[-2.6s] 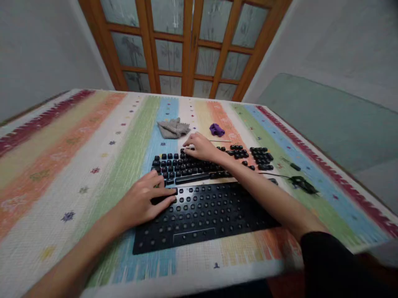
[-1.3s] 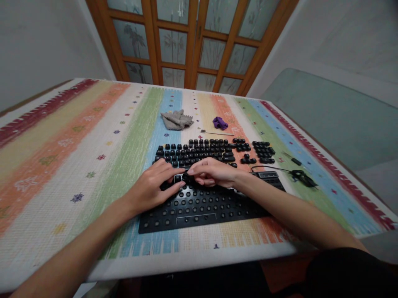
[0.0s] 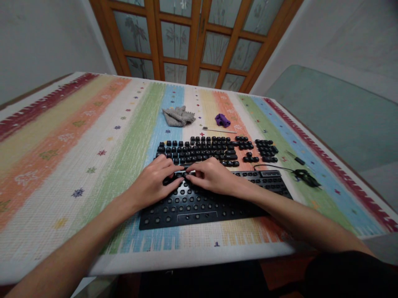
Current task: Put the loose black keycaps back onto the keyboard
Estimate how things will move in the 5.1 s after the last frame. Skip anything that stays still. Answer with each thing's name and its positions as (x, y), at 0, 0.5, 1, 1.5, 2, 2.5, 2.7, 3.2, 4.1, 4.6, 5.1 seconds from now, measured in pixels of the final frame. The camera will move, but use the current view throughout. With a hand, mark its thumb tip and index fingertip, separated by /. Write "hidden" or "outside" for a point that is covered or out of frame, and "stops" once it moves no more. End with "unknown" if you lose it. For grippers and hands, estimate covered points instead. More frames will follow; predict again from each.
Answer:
black keycap: (193, 139) (193, 139) (193, 139) (193, 139) (192, 140) (193, 139) (196, 161) (196, 174) stops
left hand: (182, 178)/(185, 171) (184, 177)/(187, 175) (184, 178)/(188, 175) (186, 177)/(188, 176) (185, 178)/(188, 179) (184, 175)/(186, 173) (186, 177)/(188, 174) (192, 179)/(196, 174) stops
right hand: (188, 177)/(186, 177) (188, 179)/(185, 179) (187, 179)/(186, 177) (195, 148)/(190, 145) (195, 138)/(192, 139) (194, 138)/(193, 140) (197, 160)/(196, 164) (198, 174)/(197, 179) (198, 176)/(193, 175) stops

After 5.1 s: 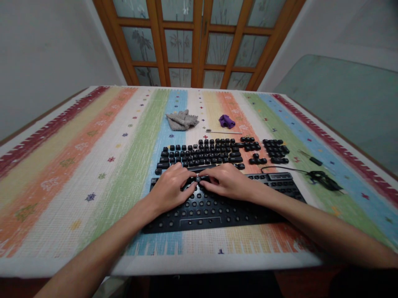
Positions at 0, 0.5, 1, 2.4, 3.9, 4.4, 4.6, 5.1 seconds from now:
black keycap: (201, 142) (201, 142) (201, 142) (201, 139) (204, 177) stops
right hand: (202, 183)/(196, 178) (202, 183)/(196, 179) (201, 183)/(198, 179) (201, 139)/(201, 139) (206, 181)/(200, 177) (205, 180)/(199, 176) (205, 180)/(200, 178) (207, 182)/(202, 179)

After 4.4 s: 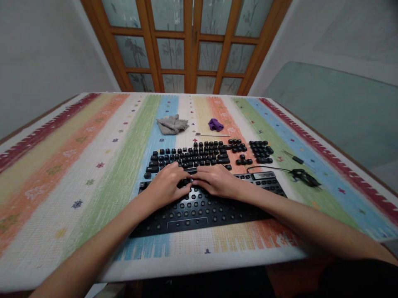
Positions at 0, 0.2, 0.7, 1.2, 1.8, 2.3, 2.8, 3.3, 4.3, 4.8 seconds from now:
black keycap: (195, 145) (195, 145) (195, 145) (195, 145) (195, 145) (196, 144) (196, 143) (196, 144) (198, 177) (198, 177)
right hand: (194, 182)/(188, 179) (194, 182)/(188, 180) (196, 184)/(191, 181) (196, 184)/(190, 180) (204, 153)/(198, 153) (190, 142)/(188, 142) (197, 143)/(195, 142) (198, 144)/(195, 143) (200, 180)/(198, 179) (201, 181)/(199, 180)

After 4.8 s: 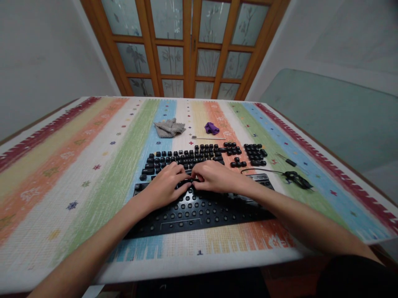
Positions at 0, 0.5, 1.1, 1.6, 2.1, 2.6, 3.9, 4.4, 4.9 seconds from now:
left hand: (190, 184)/(192, 180) (190, 184)/(191, 181) (190, 184)/(192, 181) (190, 185)/(194, 181) (191, 183)/(193, 181) (191, 184)/(193, 180) (195, 201)/(198, 184) (208, 223)/(200, 189) (211, 230)/(202, 190)
right hand: (196, 183)/(194, 182) (195, 185)/(195, 183) (195, 185)/(193, 182) (195, 185)/(194, 182) (195, 184)/(194, 181) (195, 185)/(194, 182) (206, 148)/(202, 149) (199, 145)/(198, 147) (198, 146)/(197, 148)

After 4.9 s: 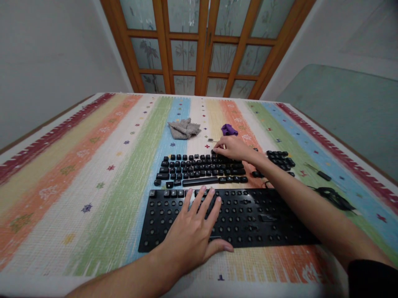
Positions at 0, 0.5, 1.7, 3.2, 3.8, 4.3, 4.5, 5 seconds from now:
black keycap: (213, 152) (214, 151) (219, 189) (219, 192) (219, 191) (219, 191) (218, 191) hidden
left hand: (233, 251)/(221, 201) (233, 250)/(219, 197) (211, 187)/(216, 184) (217, 195)/(216, 191) (217, 195)/(216, 193) (217, 194)/(217, 194) (216, 194)/(217, 194) (219, 195)/(216, 197)
right hand: (214, 149)/(213, 152) (215, 150)/(212, 151) (218, 186)/(219, 187) (220, 195)/(217, 188) (220, 194)/(216, 189) (220, 194)/(216, 191) (219, 193)/(214, 190) (224, 152)/(220, 151)

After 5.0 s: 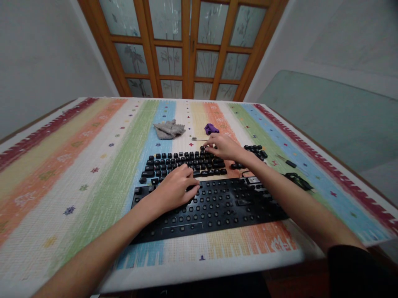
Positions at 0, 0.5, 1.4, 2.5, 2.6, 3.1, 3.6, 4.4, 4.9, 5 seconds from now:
black keycap: (202, 148) (202, 147) (211, 157) (209, 180) stops
left hand: (200, 186)/(199, 190) (196, 189)/(199, 189) (196, 184)/(201, 183) (206, 185)/(205, 184) (206, 185)/(204, 184) (208, 186)/(209, 183) (208, 186)/(209, 184) (211, 188)/(209, 189) (210, 195)/(206, 190) (210, 196)/(206, 190)
right hand: (206, 149)/(203, 149) (204, 148)/(202, 148) (211, 160)/(209, 158) (211, 184)/(209, 181) stops

